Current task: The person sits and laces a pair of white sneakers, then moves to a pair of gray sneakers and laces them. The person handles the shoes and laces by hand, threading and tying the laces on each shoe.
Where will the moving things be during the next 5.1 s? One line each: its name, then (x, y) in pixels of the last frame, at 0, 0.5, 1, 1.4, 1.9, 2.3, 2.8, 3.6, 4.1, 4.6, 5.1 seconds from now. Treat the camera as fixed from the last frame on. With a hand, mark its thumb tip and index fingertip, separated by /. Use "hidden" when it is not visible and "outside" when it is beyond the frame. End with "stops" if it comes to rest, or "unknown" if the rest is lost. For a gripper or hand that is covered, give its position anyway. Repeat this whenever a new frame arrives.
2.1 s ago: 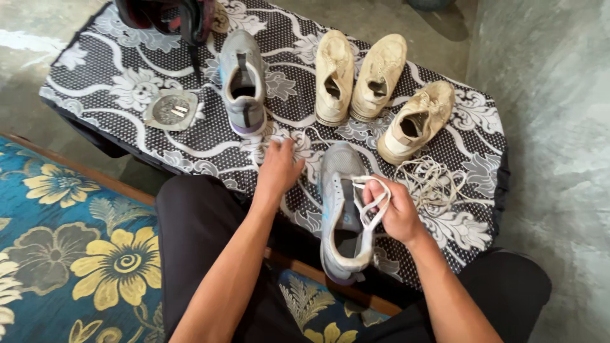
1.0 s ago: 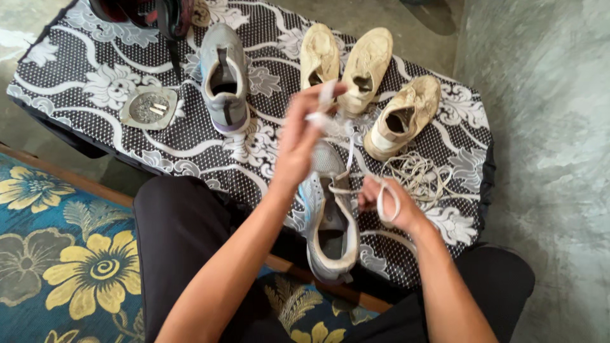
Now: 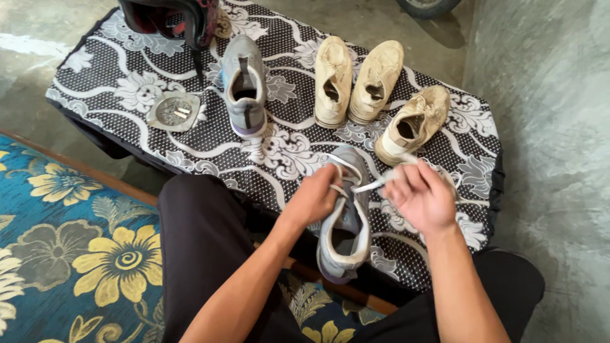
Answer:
white shoelace: (362, 183) (340, 181) (350, 166) (336, 164) (330, 165) (333, 166) (342, 165) (338, 165) (341, 165) (370, 180) (348, 165)
left hand: (338, 182)/(341, 174) (347, 177)/(343, 168) (305, 157)/(297, 137) (341, 172)/(342, 180) (331, 173)/(331, 172) (334, 179)/(330, 174) (338, 177)/(335, 170) (336, 180)/(330, 179) (343, 184)/(333, 182) (351, 192)/(346, 163) (352, 176)/(354, 168)
right hand: (423, 159)/(426, 191) (364, 182)/(349, 192) (381, 168)/(380, 189) (345, 176)/(341, 178) (338, 189)/(349, 186) (340, 190)/(346, 186) (342, 189)/(347, 187) (342, 190)/(342, 182) (340, 191)/(344, 183) (427, 193)/(422, 197) (346, 184)/(344, 171)

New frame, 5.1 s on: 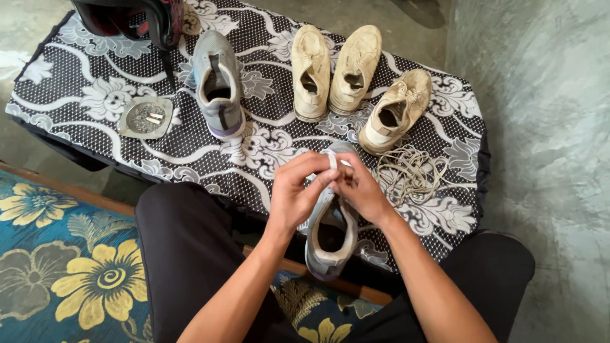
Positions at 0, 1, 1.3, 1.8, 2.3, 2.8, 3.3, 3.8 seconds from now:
gray sneaker with blue accents: (332, 213) (336, 218) (335, 218) (335, 217) (335, 221) (340, 216) (369, 234) (379, 235)
white shoelace: (333, 162) (329, 170) (327, 174) (326, 167) (333, 185) (350, 182) (400, 107) (479, 28)
left hand: (336, 174)/(338, 165) (339, 182)/(335, 176) (325, 167)/(330, 174) (323, 161)/(336, 167) (317, 156)/(323, 168) (325, 144)/(342, 136) outside outside
right hand: (333, 181)/(330, 167) (354, 165)/(338, 170) (349, 182)/(348, 173) (342, 196)/(347, 192) (365, 174)/(363, 188) (388, 194)/(398, 192) (441, 22)/(457, 51) outside

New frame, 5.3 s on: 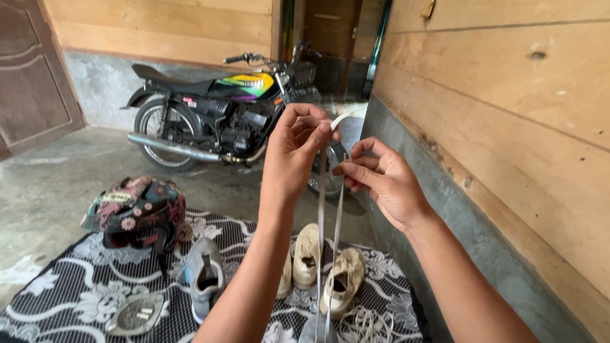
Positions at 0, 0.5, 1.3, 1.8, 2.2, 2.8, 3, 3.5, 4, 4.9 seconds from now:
gray sneaker with blue accents: (318, 333) outside outside outside outside outside outside outside outside outside
white shoelace: (331, 214) (311, 312) (314, 340) (325, 339) (328, 337) (322, 333) (322, 330) (320, 323) (336, 277) (360, 229)
left hand: (326, 126)/(322, 120) (308, 289)/(311, 301) (296, 324)/(306, 326) (313, 339)/(320, 335) (313, 337)/(318, 338) (312, 332)/(307, 340) (315, 332)/(311, 340) (313, 322)/(311, 329) (312, 225)/(319, 231) (360, 146)/(364, 151)
right hand: (349, 165)/(354, 156) (312, 274)/(313, 269) (332, 341)/(336, 341) (341, 325)/(341, 331) (333, 332)/(337, 327) (327, 333)/(332, 342) (321, 327)/(327, 335) (313, 304)/(316, 316) (349, 232)/(342, 243) (391, 150)/(377, 158)

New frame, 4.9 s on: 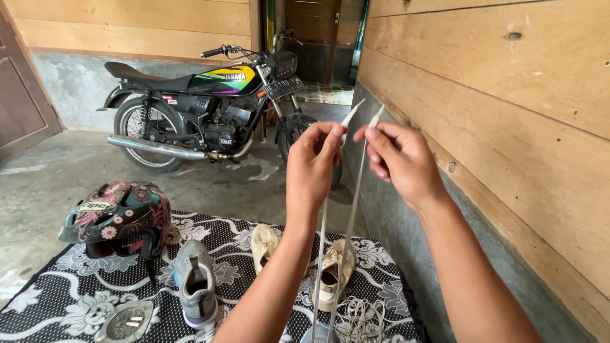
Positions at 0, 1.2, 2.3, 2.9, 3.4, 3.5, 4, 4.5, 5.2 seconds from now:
gray sneaker with blue accents: (320, 336) (299, 332) outside outside outside outside outside outside outside
white shoelace: (345, 214) (313, 240) (294, 297) (293, 305) (292, 296) (293, 298) (302, 303) (295, 300) (291, 299)
left hand: (339, 130)/(345, 135) (254, 152)/(256, 151) (306, 339)/(293, 317) (307, 337)/(291, 330) (311, 341)/(296, 330) (310, 339)/(297, 325) (297, 310)/(296, 306) (295, 322)/(287, 313) (307, 336)/(297, 322)
right hand: (370, 132)/(358, 142) (316, 166)/(312, 175) (303, 318)/(302, 316) (305, 318)/(305, 315) (303, 320)/(304, 317) (303, 313)/(304, 311) (319, 296)/(321, 294) (302, 318)/(302, 313) (300, 328)/(301, 326)

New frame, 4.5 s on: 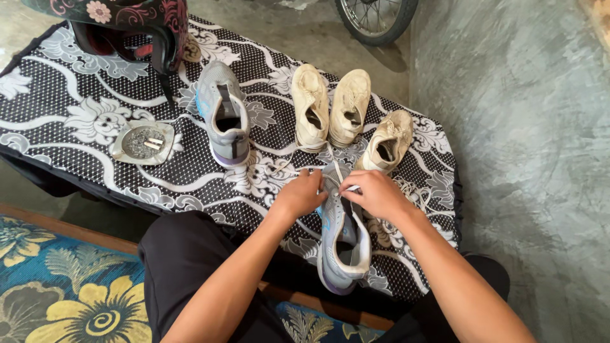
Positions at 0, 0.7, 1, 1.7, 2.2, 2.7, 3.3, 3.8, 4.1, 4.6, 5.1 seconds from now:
white shoelace: (338, 177) (333, 175) (337, 185) (343, 190) (342, 187) (364, 197) (344, 190) (336, 190) (337, 190) (327, 185) (320, 179)
left hand: (325, 196)/(316, 185) (335, 211)/(324, 196) (334, 207)/(332, 195) (338, 204)/(335, 198) (337, 201)/(328, 197) (347, 215)/(356, 199) (351, 212)/(350, 210) (343, 204)/(338, 213) (343, 204)/(340, 214) (340, 192)/(340, 201) (334, 172)/(337, 181)
right hand: (343, 196)/(342, 191) (339, 205)/(340, 203) (339, 207)/(338, 200) (352, 215)/(352, 208) (343, 209)/(345, 202) (369, 200)/(368, 199) (373, 178)/(365, 177) (356, 193)/(356, 202) (359, 181)/(362, 186) (349, 181)/(341, 182) (330, 206)/(328, 206)

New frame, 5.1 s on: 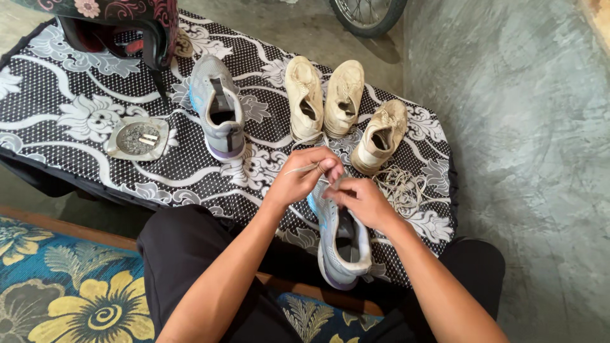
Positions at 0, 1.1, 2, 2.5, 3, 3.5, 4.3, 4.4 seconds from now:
white shoelace: (319, 169) (299, 163) (310, 190) (311, 201) (348, 164) (377, 152) (336, 162) (335, 177)
left hand: (333, 161)/(336, 170) (266, 121)/(281, 126) (309, 169)/(289, 135) (309, 187)/(302, 165) (324, 204)/(318, 198) (345, 189)/(355, 161) (333, 155)/(338, 157) (328, 149)/(330, 156)
right hand: (330, 196)/(328, 196) (328, 198)/(324, 195) (317, 191)/(320, 188) (320, 188)/(321, 185) (384, 127)/(384, 125) (429, 114)/(418, 101) (346, 158)/(333, 138) (343, 167)/(338, 159)

